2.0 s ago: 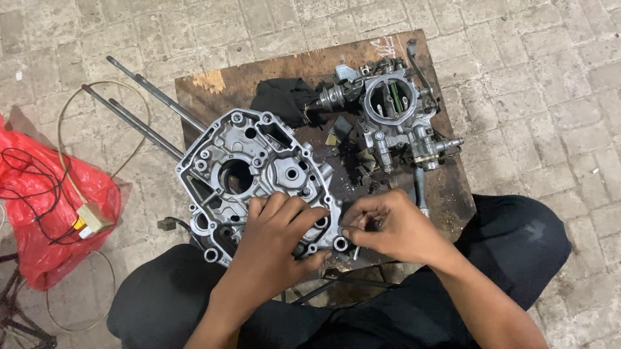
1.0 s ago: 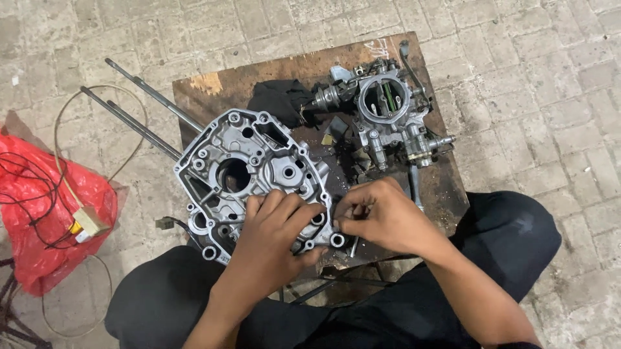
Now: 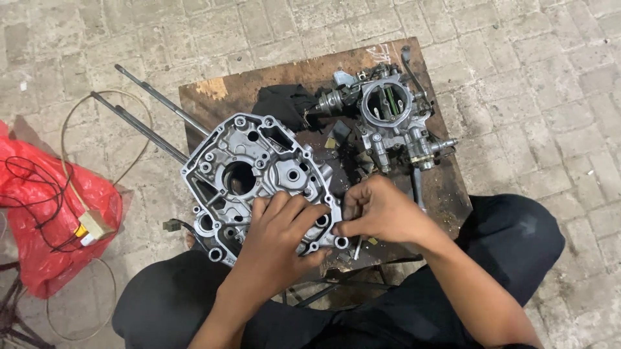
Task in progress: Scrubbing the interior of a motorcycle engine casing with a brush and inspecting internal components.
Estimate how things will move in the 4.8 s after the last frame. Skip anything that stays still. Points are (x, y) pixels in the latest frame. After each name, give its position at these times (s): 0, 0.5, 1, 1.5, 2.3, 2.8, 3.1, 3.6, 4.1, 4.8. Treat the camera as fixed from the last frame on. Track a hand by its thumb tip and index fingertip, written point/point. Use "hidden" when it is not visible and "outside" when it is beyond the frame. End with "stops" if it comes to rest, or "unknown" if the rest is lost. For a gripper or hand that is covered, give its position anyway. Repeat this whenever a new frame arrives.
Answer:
left hand: (322, 254)/(327, 209) (322, 252)/(326, 208) (323, 251)/(325, 209) (324, 252)/(325, 210) (323, 254)/(325, 212) (324, 255)/(324, 213) (325, 254)/(324, 213) (325, 253)/(324, 213) (324, 251)/(325, 213) (212, 274)/(202, 248)
right hand: (341, 233)/(349, 229) (342, 230)/(351, 226) (341, 226)/(352, 223) (338, 230)/(350, 230) (343, 228)/(353, 232) (344, 223)/(352, 228) (344, 225)/(350, 229) (347, 224)/(348, 227) (340, 228)/(348, 232) (353, 225)/(361, 230)

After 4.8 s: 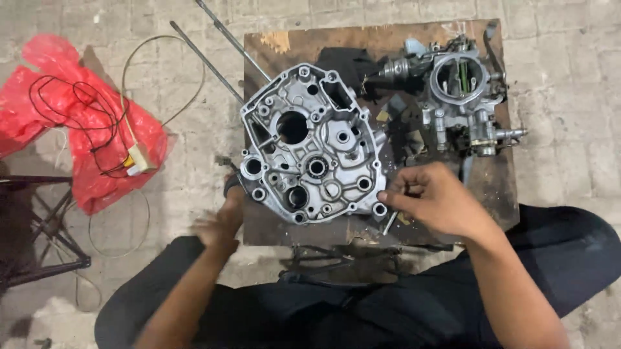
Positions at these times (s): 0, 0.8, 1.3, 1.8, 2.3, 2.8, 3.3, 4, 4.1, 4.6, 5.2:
small dark piece of sandpaper: hidden hidden hidden hidden hidden (365, 224) (397, 196) (395, 199) (396, 198) (397, 197) (395, 203)
left hand: (229, 236)/(223, 210) (170, 158)/(174, 168) (369, 231)/(387, 156) (355, 227)/(379, 165) (364, 217)/(380, 163) (359, 220)/(372, 173) (353, 229)/(373, 176) (383, 218)/(385, 181) (390, 218)/(390, 191) (388, 208)/(385, 201) (384, 210)/(386, 205)
right hand: (389, 202)/(396, 208) (379, 199)/(385, 204) (388, 208)/(390, 209) (406, 191)/(402, 185) (428, 208)/(419, 202) (372, 237)/(375, 225) (402, 203)/(400, 207) (402, 202)/(403, 214) (401, 205)/(401, 214) (402, 206)/(400, 216) (406, 215)/(397, 204)

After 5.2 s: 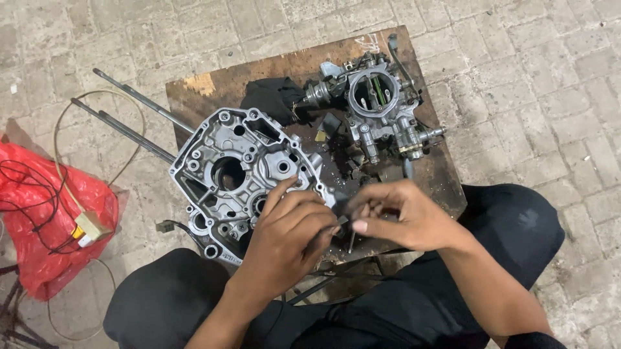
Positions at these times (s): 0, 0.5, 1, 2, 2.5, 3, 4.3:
small dark piece of sandpaper: (343, 221) (348, 219) (346, 220) (345, 226) (347, 206) (344, 208) (347, 214)
left hand: (332, 231)/(333, 226) (330, 237)/(339, 228) (336, 230)/(336, 216) (335, 221)/(331, 227) (336, 238)/(335, 212) (333, 248)/(336, 204) (333, 248)/(337, 209)
right hand: (357, 230)/(348, 219) (354, 225)/(353, 222) (355, 222)/(355, 220) (367, 230)/(357, 183) (359, 221)/(360, 224) (352, 232)/(352, 228) (348, 233)/(353, 232)

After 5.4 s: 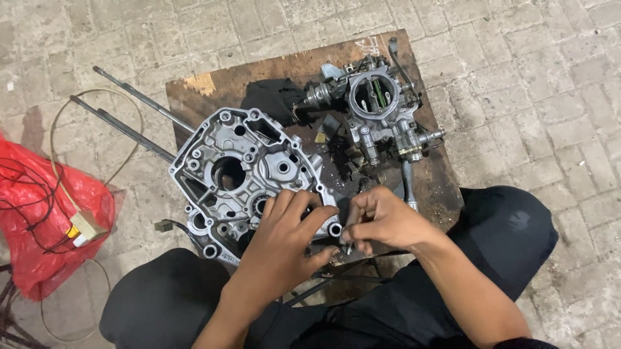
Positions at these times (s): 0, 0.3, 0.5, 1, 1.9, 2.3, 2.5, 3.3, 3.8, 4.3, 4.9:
right hand: (345, 237)/(352, 235) (355, 229)/(361, 227) (348, 227)/(352, 228) (349, 227)/(351, 228) (348, 235)/(354, 234) (347, 225)/(356, 225) (354, 227)/(364, 229) (347, 237)/(357, 234) (343, 237)/(350, 235) (343, 232)/(345, 226) (345, 233)/(345, 232)

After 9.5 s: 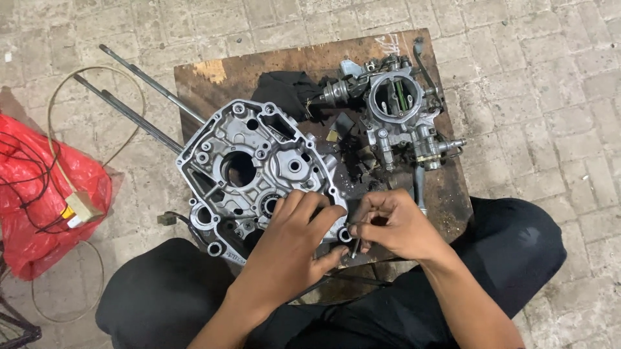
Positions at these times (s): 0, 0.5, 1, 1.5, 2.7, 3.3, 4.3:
left hand: (340, 253)/(341, 215) (339, 255)/(342, 211) (340, 254)/(344, 204) (339, 257)/(345, 204) (336, 256)/(345, 204) (333, 259)/(345, 205) (55, 339)/(65, 335)
right hand: (354, 233)/(356, 232) (355, 232)/(355, 231) (356, 233)/(358, 232) (349, 233)/(351, 234) (351, 239)/(353, 239) (351, 248)/(352, 245) (351, 238)/(349, 232)

